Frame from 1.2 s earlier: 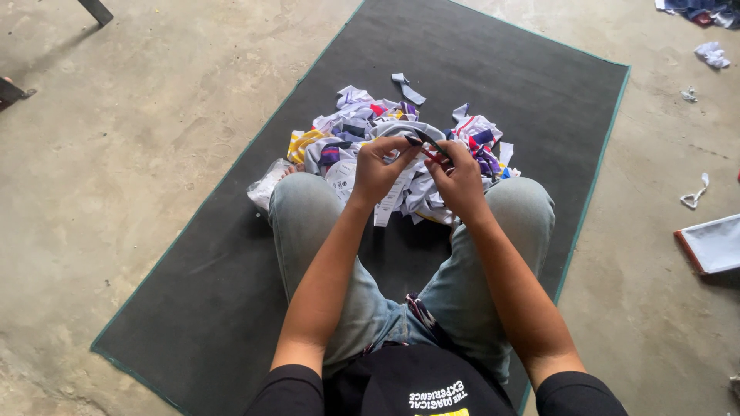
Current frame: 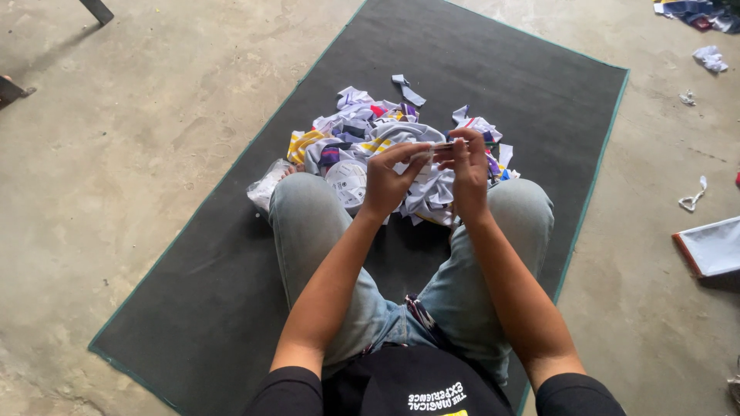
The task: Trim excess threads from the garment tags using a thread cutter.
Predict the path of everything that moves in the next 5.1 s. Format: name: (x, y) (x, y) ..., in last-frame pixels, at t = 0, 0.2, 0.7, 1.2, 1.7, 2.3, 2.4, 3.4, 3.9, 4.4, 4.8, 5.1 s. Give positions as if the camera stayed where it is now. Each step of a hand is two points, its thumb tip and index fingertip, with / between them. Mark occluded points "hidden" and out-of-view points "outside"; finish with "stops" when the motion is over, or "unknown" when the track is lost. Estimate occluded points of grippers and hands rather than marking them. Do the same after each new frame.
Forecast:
white printed garment tag strip: (421, 158) (421, 161) (433, 172) (433, 173) (433, 172) (433, 172) (433, 172) (425, 164) (424, 161) (418, 166) stops
small dark thread cutter: (451, 144) (466, 144) (466, 148) (468, 148) (467, 150) (466, 150) (466, 151) (471, 138) (489, 143) (450, 158) (469, 140) (436, 166)
left hand: (431, 157)/(432, 142) (425, 160)/(420, 131) (435, 175)/(428, 133) (434, 176)/(429, 134) (433, 176)/(428, 134) (433, 175)/(427, 132) (433, 175)/(427, 133) (427, 169)/(417, 128) (426, 168)/(415, 122) (421, 171)/(406, 123) (422, 173)/(410, 127) (416, 170)/(406, 125)
right hand: (462, 141)/(452, 133) (486, 136)/(471, 135) (460, 140)/(454, 138) (454, 145)/(448, 146) (453, 146)/(447, 146) (451, 146)/(445, 147) (450, 146)/(444, 147) (474, 143)/(477, 129) (483, 138)/(475, 132) (437, 152)/(434, 130) (460, 144)/(449, 142) (430, 169)/(422, 162)

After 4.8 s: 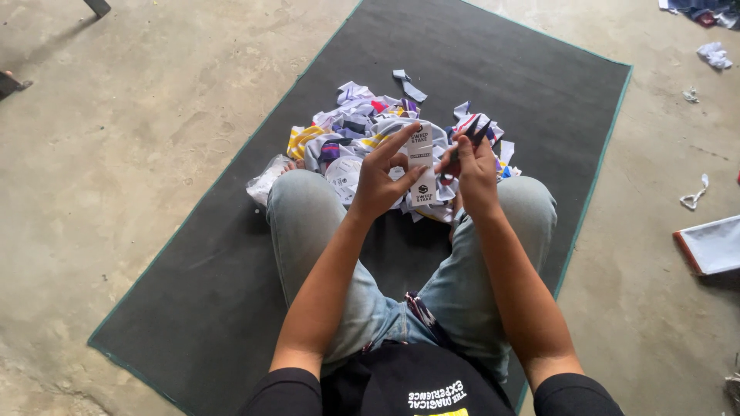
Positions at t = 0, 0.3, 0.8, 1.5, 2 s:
white printed garment tag strip: (421, 165) (416, 164) (422, 171) (430, 182) (428, 185)
small dark thread cutter: (472, 134) (437, 161) (443, 162) (442, 167) hidden
left hand: (424, 168)/(412, 121) (418, 165)/(408, 119) (424, 177)/(421, 128) (428, 188)/(434, 138) (429, 189)/(433, 140)
right hand: (463, 138)/(451, 136) (431, 164)/(423, 156) (439, 162)/(446, 165) (441, 165)/(445, 176) (438, 161)/(441, 176)

